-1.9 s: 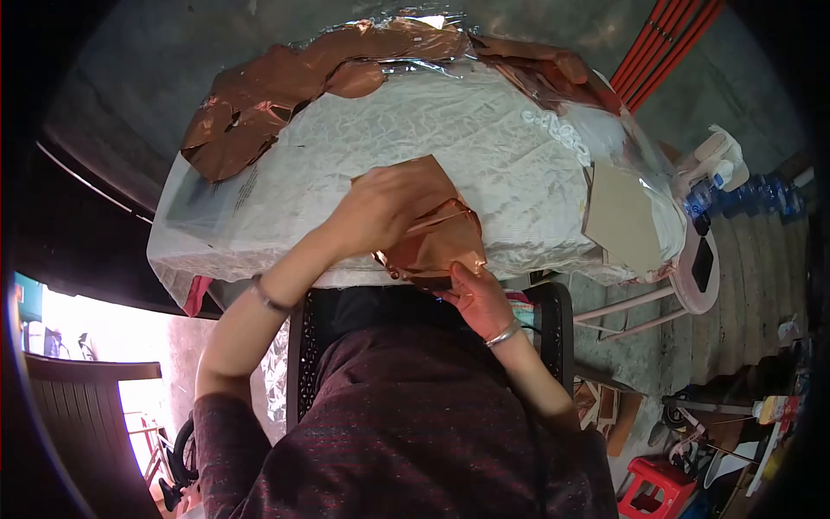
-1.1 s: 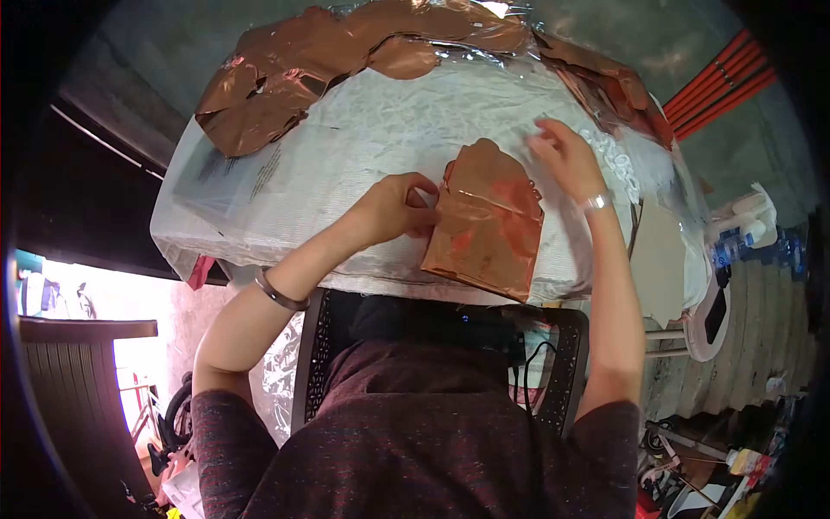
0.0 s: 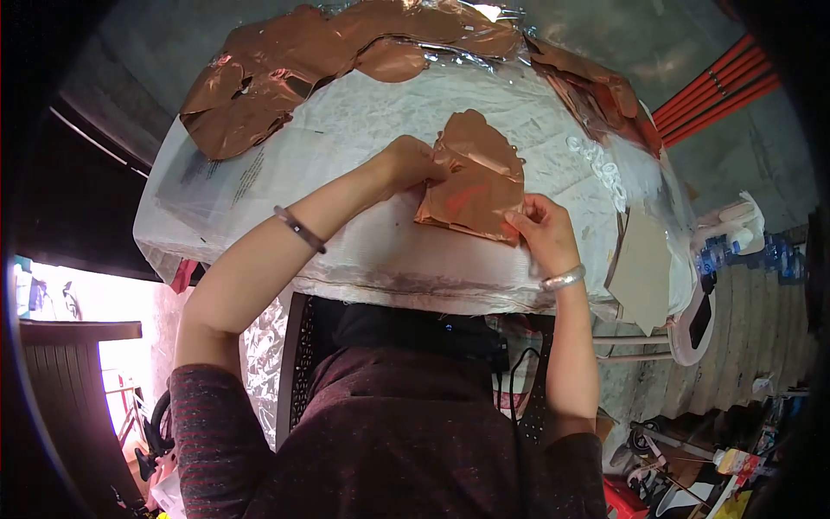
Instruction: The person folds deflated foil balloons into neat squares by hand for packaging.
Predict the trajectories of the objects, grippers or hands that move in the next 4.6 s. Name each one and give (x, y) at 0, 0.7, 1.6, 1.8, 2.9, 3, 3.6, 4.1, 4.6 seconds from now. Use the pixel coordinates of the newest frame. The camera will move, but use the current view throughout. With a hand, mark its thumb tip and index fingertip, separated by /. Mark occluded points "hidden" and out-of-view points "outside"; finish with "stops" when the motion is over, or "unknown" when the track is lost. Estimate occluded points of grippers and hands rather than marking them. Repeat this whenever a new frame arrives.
copper foil balloon: (473, 182) (477, 234) (463, 223) (459, 224) (463, 204) (461, 201) (445, 207) (445, 200) (445, 200)
left hand: (449, 175)/(438, 179) (422, 241)/(446, 234) (420, 190)/(418, 167) (431, 204)/(422, 166) (427, 240)/(447, 203) (422, 257)/(441, 221) (413, 186)/(411, 142) (410, 200)/(402, 150) (412, 199)/(404, 152)
right hand: (505, 214)/(508, 214) (536, 262)/(540, 232) (501, 236)/(508, 208) (481, 242)/(495, 211) (511, 197)/(518, 202) (512, 190)/(517, 199) (490, 171)/(492, 154) (433, 184)/(423, 157) (485, 158)/(492, 143)

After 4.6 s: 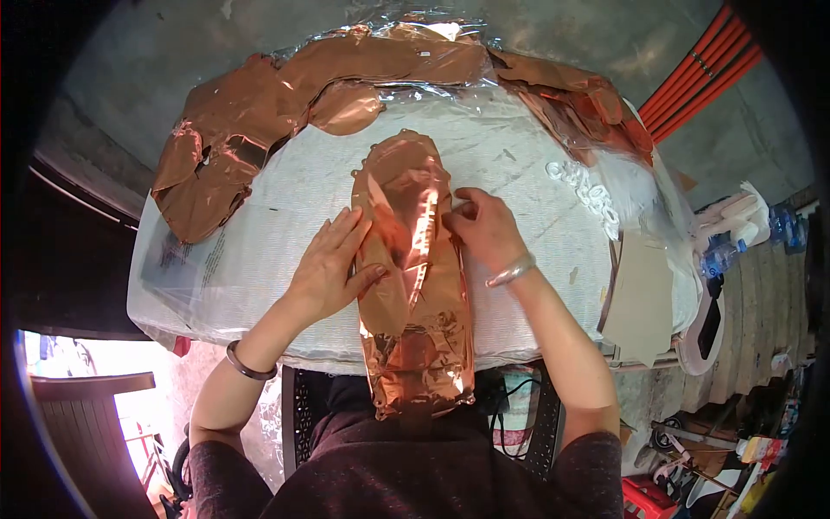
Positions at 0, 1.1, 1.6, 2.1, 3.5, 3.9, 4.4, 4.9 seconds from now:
left hand: (378, 271)/(364, 220) (427, 151)/(448, 138) (427, 141)/(431, 145) (424, 153)/(430, 154) (392, 204)/(397, 169) (404, 245)/(400, 185) (415, 246)/(414, 182) (420, 279)/(414, 225)
right hand: (452, 213)/(459, 191) (434, 174)/(423, 173) (433, 184)/(442, 195) (428, 191)/(439, 192) (438, 185)/(439, 198) (442, 196)/(440, 208) (441, 204)/(447, 212) (439, 193)/(444, 210)

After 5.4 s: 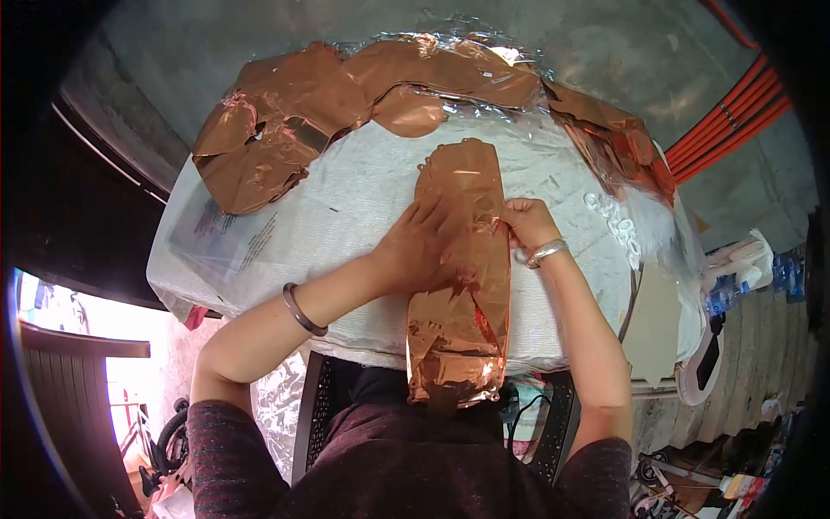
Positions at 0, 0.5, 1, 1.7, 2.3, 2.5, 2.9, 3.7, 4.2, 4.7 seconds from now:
left hand: (464, 274)/(462, 215) (485, 245)/(486, 196) (491, 257)/(497, 204) (486, 250)/(495, 202) (484, 244)/(503, 197) (436, 200)/(446, 177) (446, 204)/(454, 186) (492, 239)/(503, 197) (493, 239)/(503, 196) (493, 246)/(495, 188)
right hand: (495, 209)/(497, 220) (512, 217)/(515, 229) (506, 215)/(516, 233) (503, 213)/(516, 222) (512, 225)/(507, 211) (511, 227)/(507, 213) (512, 224)/(508, 209) (507, 379)/(493, 335) (548, 311)/(540, 288) (513, 221)/(507, 199)

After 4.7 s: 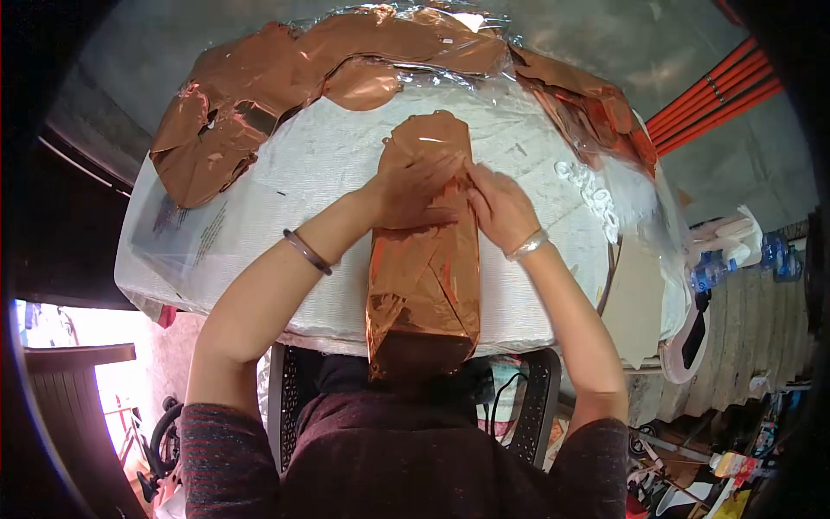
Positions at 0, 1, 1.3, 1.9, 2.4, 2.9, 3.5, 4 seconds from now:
copper foil balloon: (425, 243) (424, 255) (423, 252) (425, 247) (423, 245) (427, 229) (426, 174) (424, 177)
left hand: (452, 221)/(453, 159) (374, 396)/(397, 338) (370, 318)/(402, 277) (376, 282)/(419, 268) (377, 280)/(415, 263) (385, 238)/(411, 228) (396, 186)/(397, 196) (401, 187)/(402, 198)
right hand: (474, 192)/(466, 169) (452, 205)/(450, 169) (453, 206)/(450, 169) (499, 270)/(484, 218) (451, 279)/(426, 249) (457, 245)/(436, 225) (469, 205)/(466, 200) (438, 240)/(455, 193)

